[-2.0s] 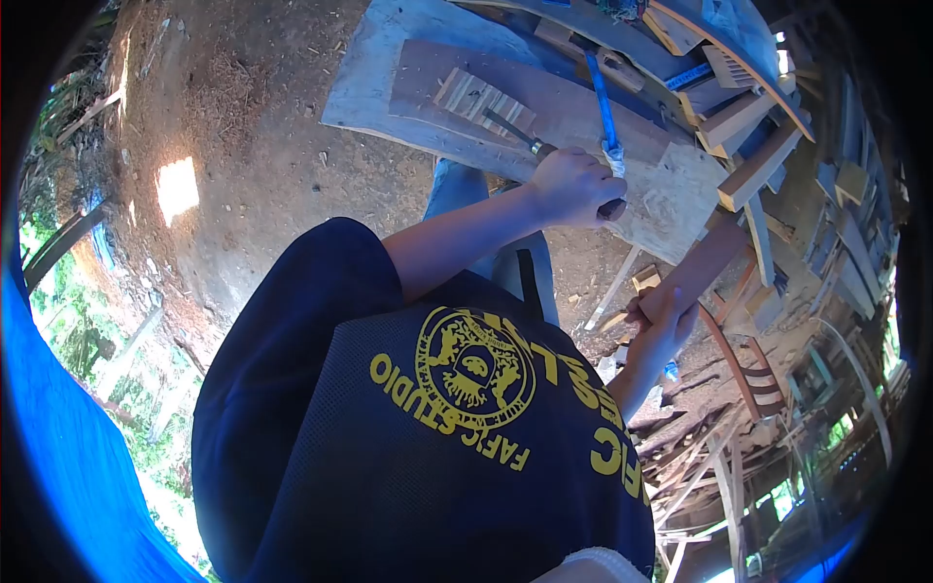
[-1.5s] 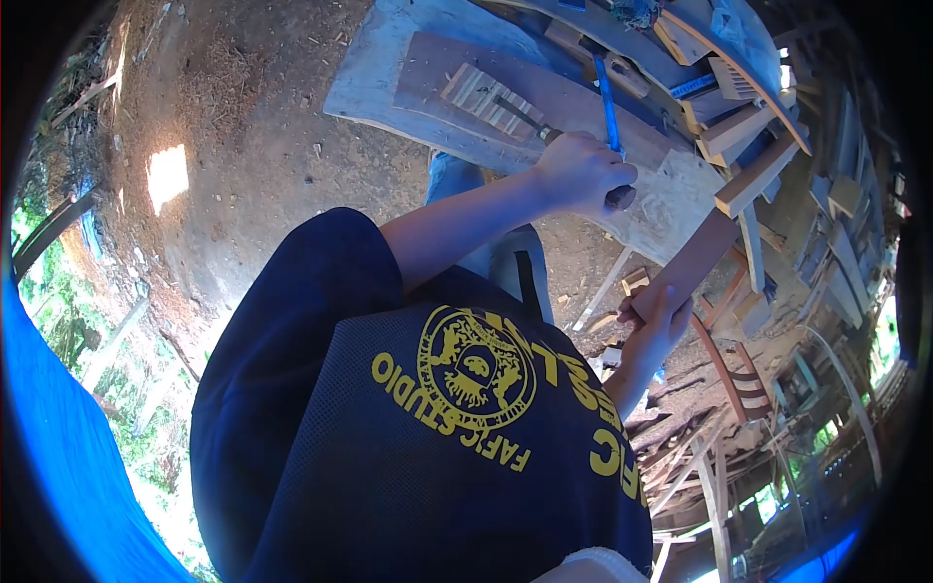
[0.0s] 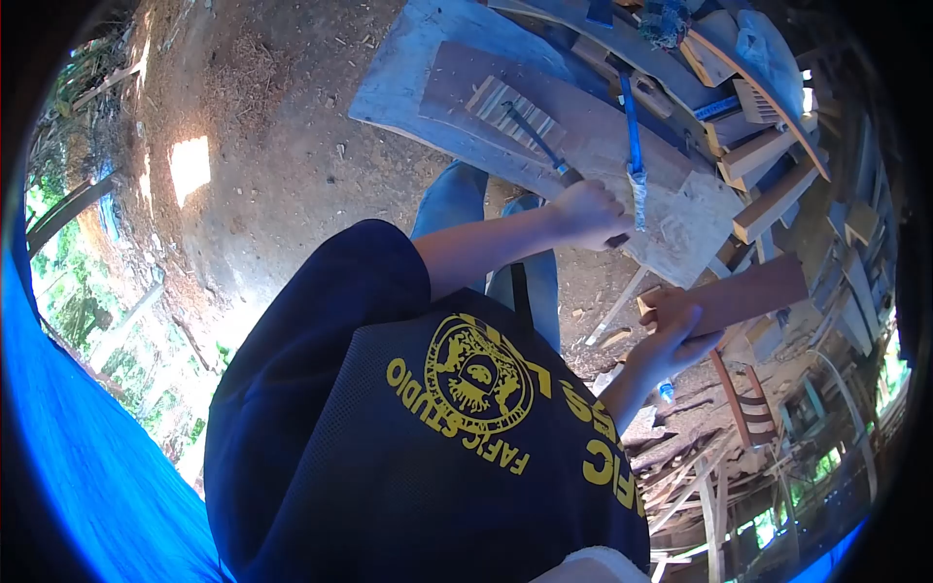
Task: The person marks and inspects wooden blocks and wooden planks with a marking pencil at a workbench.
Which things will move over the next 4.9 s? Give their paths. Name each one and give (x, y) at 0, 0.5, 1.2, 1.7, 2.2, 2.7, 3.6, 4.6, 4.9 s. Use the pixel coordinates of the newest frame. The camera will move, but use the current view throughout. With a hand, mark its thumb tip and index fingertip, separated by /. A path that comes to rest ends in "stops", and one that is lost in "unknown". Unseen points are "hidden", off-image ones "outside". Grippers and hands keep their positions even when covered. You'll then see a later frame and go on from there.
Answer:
wooden-handled chisel: (569, 175) (563, 169) (560, 143) (555, 129) (547, 122) (559, 133) (575, 149) (570, 157) (515, 204)
reddish-brown wooden mallet block: (729, 299) (708, 276) (715, 264) (720, 286) (664, 209) (761, 393) (652, 229) (710, 264) (694, 264)
left hand: (612, 235)/(612, 223) (619, 235)/(612, 223) (620, 194)/(613, 186) (628, 168)/(613, 167) (623, 150)/(610, 151) (634, 169)/(617, 173) (634, 184)/(630, 183) (624, 205)/(618, 195) (573, 228)/(571, 214)
right hand: (697, 304)/(710, 301) (676, 290)/(688, 283) (677, 284)/(694, 277) (697, 298)/(719, 272) (650, 259)/(665, 249) (707, 330)/(728, 307) (619, 262)/(646, 253) (677, 277)/(688, 275) (667, 279)/(676, 277)

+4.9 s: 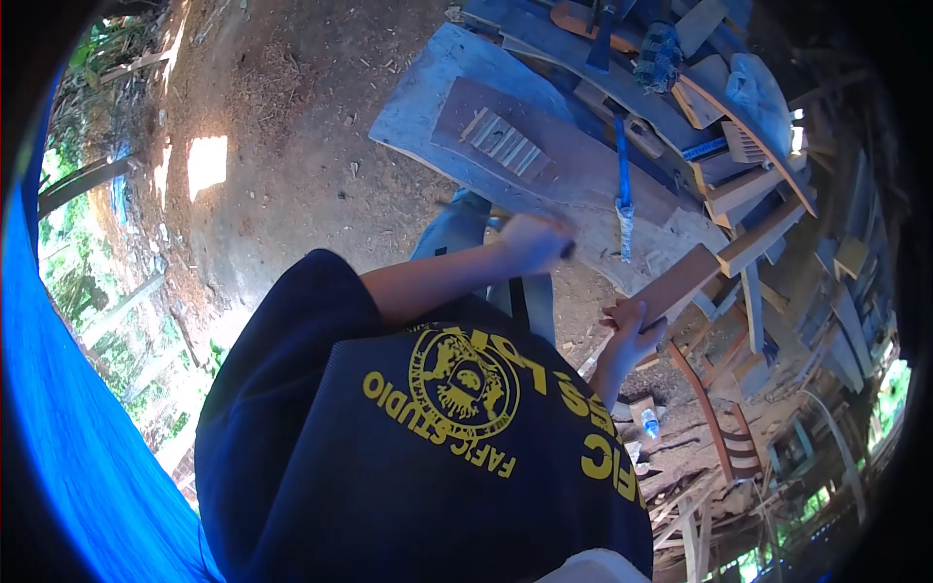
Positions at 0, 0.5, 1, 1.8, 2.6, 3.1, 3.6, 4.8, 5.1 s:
wooden-handled chisel: (510, 229) (427, 174) hidden hidden (453, 194) (443, 198) (482, 196) (501, 184) (500, 191)
reddish-brown wooden mallet block: (669, 289) (628, 288) (584, 276) (566, 265) (508, 236) (506, 222) (506, 209) (530, 184) (527, 190)
small grooved wooden block: (506, 144) (506, 144) (502, 144) (511, 164) (510, 139) stops
left hand: (560, 253)/(559, 240) (489, 176)/(501, 132) (472, 161)/(476, 114) (483, 158)/(489, 150) (490, 269)/(533, 244) (486, 244)/(516, 218) (489, 220)/(523, 181) (517, 205)/(538, 166) (512, 213)/(537, 174)
right hand: (642, 301)/(653, 301) (598, 306)/(607, 310) (556, 299)/(568, 307) (542, 296)/(558, 305) (512, 265)/(528, 260) (496, 247)/(518, 240) (493, 224)/(517, 211) (518, 194)/(536, 187) (513, 202)/(534, 192)

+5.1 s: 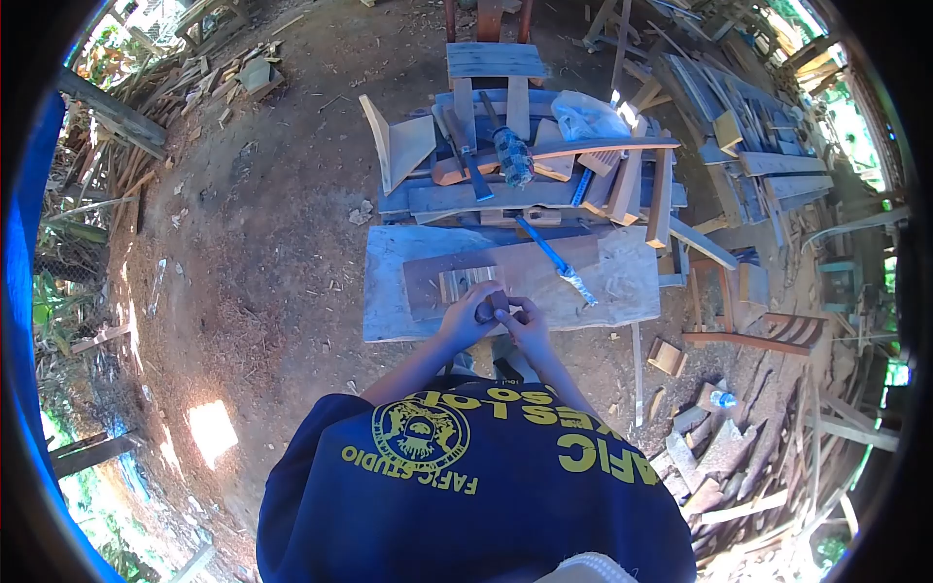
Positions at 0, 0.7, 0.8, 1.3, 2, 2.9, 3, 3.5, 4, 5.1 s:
wooden-handled chisel: (484, 312) (467, 306) (468, 307) (466, 308) (475, 344) (494, 267) (492, 261) (487, 256) (489, 258) (483, 251)
reddish-brown wooden mallet block: (499, 300) (480, 293) (480, 294) (478, 294) (491, 315) (537, 330) (535, 327) (534, 319) (536, 317) (669, 233)
left hand: (500, 320)/(498, 286) (489, 310)/(479, 278) (489, 309)/(480, 276) (485, 314)/(476, 278) (501, 347)/(514, 330) (541, 271)/(539, 267) (540, 264)/(537, 262) (542, 248)/(530, 236) (545, 252)/(536, 246) (536, 235)/(525, 238)
right hand: (496, 312)/(504, 300) (509, 333)/(540, 271) (505, 335)/(532, 269) (504, 333)/(514, 262) (512, 318)/(495, 323) (544, 336)/(533, 330) (542, 336)/(532, 329) (540, 330)/(532, 323) (543, 330)/(533, 321) (645, 244)/(640, 228)

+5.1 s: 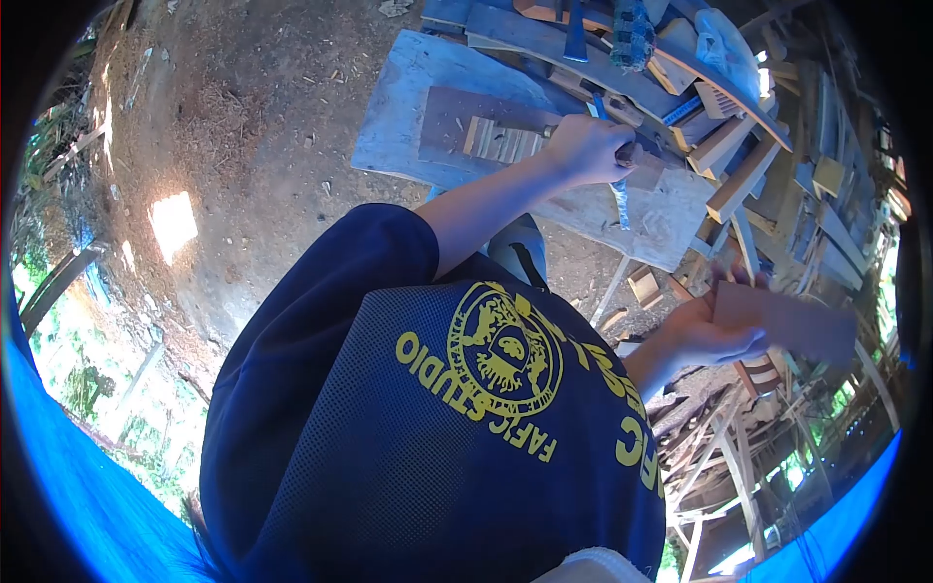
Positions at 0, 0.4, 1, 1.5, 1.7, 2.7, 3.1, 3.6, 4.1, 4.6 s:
wooden-handled chisel: (554, 134) (554, 140) (552, 138) (549, 136) (550, 137) (549, 140) (550, 149) (539, 153) (542, 160) (535, 170)
reddish-brown wooden mallet block: (780, 318) (745, 264) (670, 262) (649, 249) (647, 245) (716, 262) (740, 272) (690, 243) (680, 251) (669, 252)
left hand: (632, 158)/(617, 151) (625, 177)/(615, 158) (628, 158)/(616, 150) (624, 152)/(612, 153) (622, 149)/(611, 149) (622, 166)/(611, 159) (625, 177)/(613, 172) (610, 183)/(599, 176) (610, 187)/(603, 185) (602, 195)/(603, 190)
right hand: (757, 310)/(755, 269) (726, 277)/(736, 270) (662, 281)/(665, 265) (641, 274)/(643, 256) (637, 269)/(640, 252) (672, 262)/(679, 255) (727, 283)/(735, 272) (678, 264)/(685, 252) (671, 270)/(675, 259) (658, 275)/(664, 262)

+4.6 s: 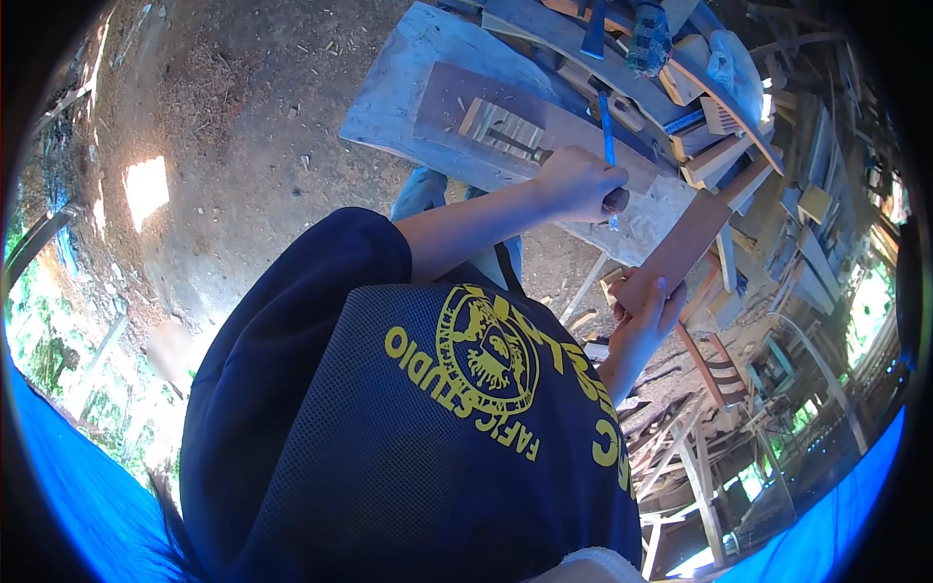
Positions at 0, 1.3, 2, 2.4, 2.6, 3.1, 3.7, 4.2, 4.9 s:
wooden-handled chisel: (544, 157) (547, 180) (538, 174) (536, 169) (538, 172) (540, 173) (536, 177) (407, 175) hidden
reddish-brown wooden mallet block: (674, 255) (686, 303) (671, 287) (717, 352) (712, 377) (611, 248) (632, 269) (620, 281) (618, 285)
left hand: (610, 190)/(611, 186) (613, 227)/(601, 216) (605, 214)/(594, 205) (608, 210)/(596, 198) (609, 215)/(596, 203) (603, 216)/(597, 204) (597, 217)/(588, 212) (479, 170)/(491, 128) (478, 151)/(488, 104)
right hand: (663, 276)/(666, 264) (666, 309)/(680, 298) (652, 297)/(663, 287) (702, 363)/(706, 334) (677, 343)/(686, 331) (582, 267)/(612, 265) (608, 283)/(617, 277) (605, 291)/(604, 287) (605, 294)/(600, 291)

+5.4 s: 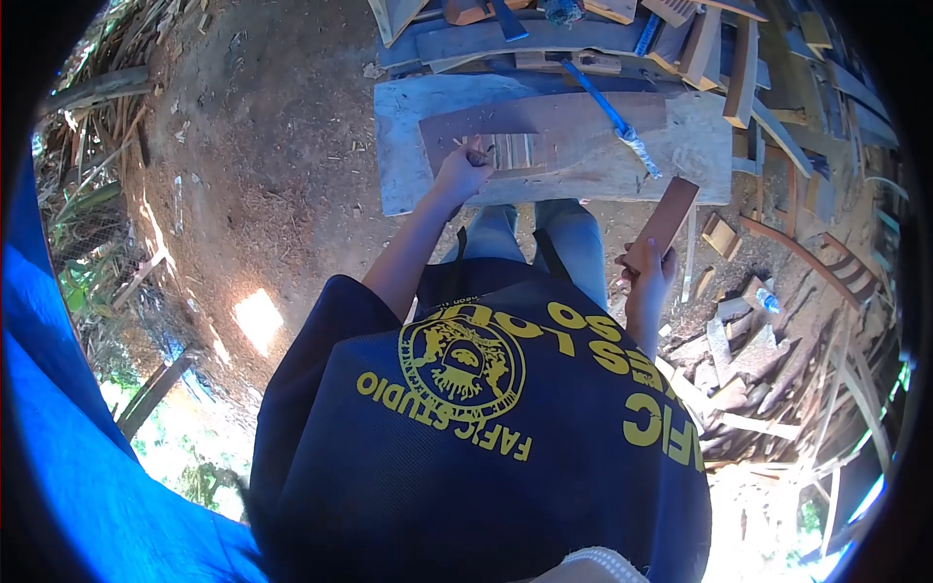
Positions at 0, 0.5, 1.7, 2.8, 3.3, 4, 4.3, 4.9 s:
wooden-handled chisel: hidden hidden (435, 218) (422, 208) (426, 217) (446, 160) (608, 176) hidden
reddish-brown wooden mallet block: (662, 226) (662, 224) (658, 226) (659, 235) (655, 234) (652, 212) (650, 188) (701, 181)
left hand: (492, 170)/(477, 141) (494, 182)/(479, 155) (484, 156)/(476, 174) (481, 170)/(472, 139) (480, 165)/(470, 160) (471, 141)/(458, 140) (613, 95)/(602, 118) (504, 166)/(484, 118)
right hand: (653, 240)/(650, 239) (654, 236)/(650, 236) (651, 237)/(648, 237) (650, 246)/(650, 246) (650, 245)/(647, 244) (644, 230)/(644, 228) (668, 229)/(659, 198) (700, 213)/(705, 204)

